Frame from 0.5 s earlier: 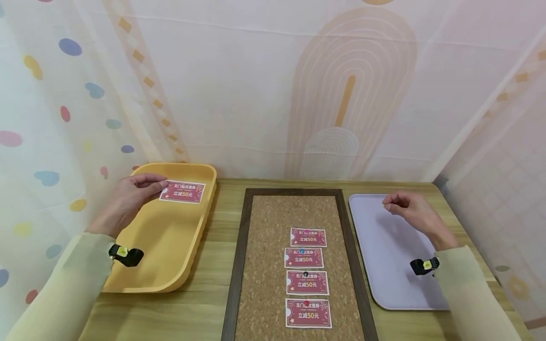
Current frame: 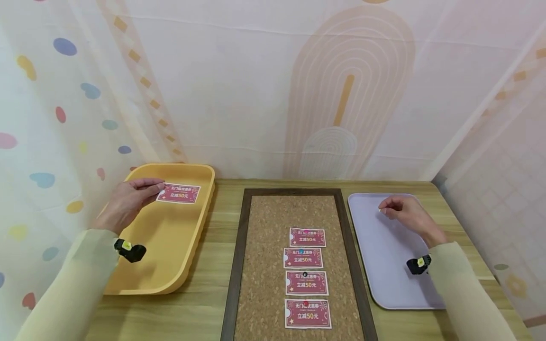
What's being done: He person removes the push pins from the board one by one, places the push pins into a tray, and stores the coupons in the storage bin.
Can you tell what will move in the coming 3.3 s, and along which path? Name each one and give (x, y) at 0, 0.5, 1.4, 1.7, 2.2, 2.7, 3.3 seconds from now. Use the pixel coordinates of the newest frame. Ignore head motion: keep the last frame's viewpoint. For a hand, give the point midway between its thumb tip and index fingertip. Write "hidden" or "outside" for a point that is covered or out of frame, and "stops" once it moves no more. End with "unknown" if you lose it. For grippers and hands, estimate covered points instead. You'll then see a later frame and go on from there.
pink coupon: (178, 193) (178, 197) (182, 209) stops
left hand: (154, 185) (155, 189) (159, 200) (156, 196) (175, 177) (213, 186) (252, 207)
right hand: (367, 210) (363, 214) (362, 214) (363, 213) (358, 206) (339, 208) (319, 214)

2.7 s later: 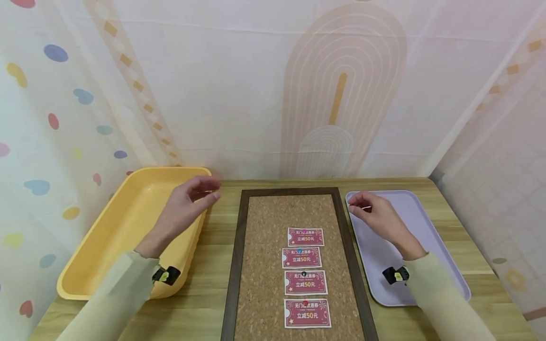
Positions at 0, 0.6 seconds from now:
left hand: (209, 188) (249, 208)
right hand: (336, 206) (317, 213)

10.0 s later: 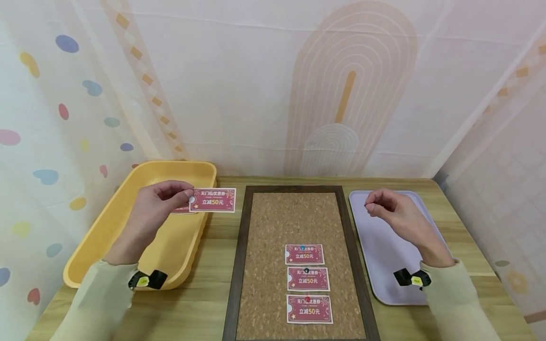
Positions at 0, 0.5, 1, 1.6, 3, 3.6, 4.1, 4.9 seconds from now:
pink coupon: (212, 200) (192, 201) (179, 201) (176, 201) (177, 216) stops
magenta push pin: (366, 206) (378, 203) (387, 203) (393, 207) (387, 213) stops
left hand: (182, 191) (164, 192) (153, 193) (148, 192) (155, 209) (151, 208) (151, 189) (187, 191)
right hand: (353, 207) (364, 204) (373, 202) (379, 207) (375, 212) (374, 213) (373, 206) (358, 203)

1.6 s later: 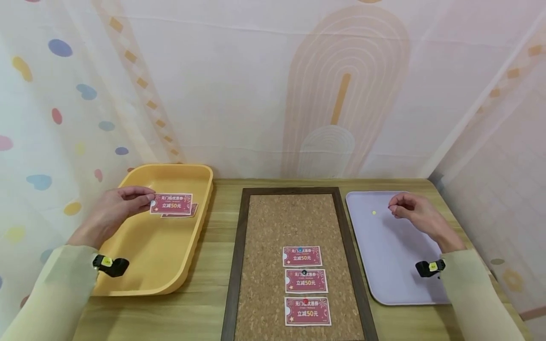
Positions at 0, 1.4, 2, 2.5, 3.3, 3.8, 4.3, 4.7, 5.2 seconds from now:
pink coupon: (171, 204) (173, 219) stops
left hand: (144, 196) (152, 213) (147, 212) (147, 193) (183, 194) (218, 210) (242, 226) (256, 237) (264, 240)
right hand: (375, 208) (371, 213) (371, 214) (369, 207) (355, 204) (339, 212) (320, 223) (306, 231) (297, 237)

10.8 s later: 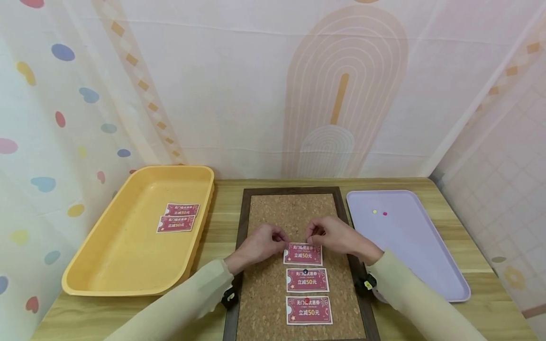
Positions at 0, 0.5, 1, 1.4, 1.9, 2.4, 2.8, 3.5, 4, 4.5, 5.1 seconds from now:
pink coupon: (303, 254) (301, 246) (295, 242) (291, 239) (277, 234) (259, 228) (240, 220) (207, 214) (188, 216) (176, 217) (173, 221)
blue push pin: (308, 242) (311, 237) (317, 232) (325, 229) (343, 223) (358, 217) (373, 210) (391, 206) (394, 208) (392, 213) (386, 217)
left hand: (276, 244) (274, 236) (268, 232) (262, 230) (248, 225) (228, 220) (209, 213) (177, 206) (161, 208) (149, 208) (148, 214)
right hand: (296, 239) (299, 233) (305, 231) (313, 227) (331, 222) (346, 216) (361, 211) (378, 206) (380, 209) (378, 213) (372, 216)

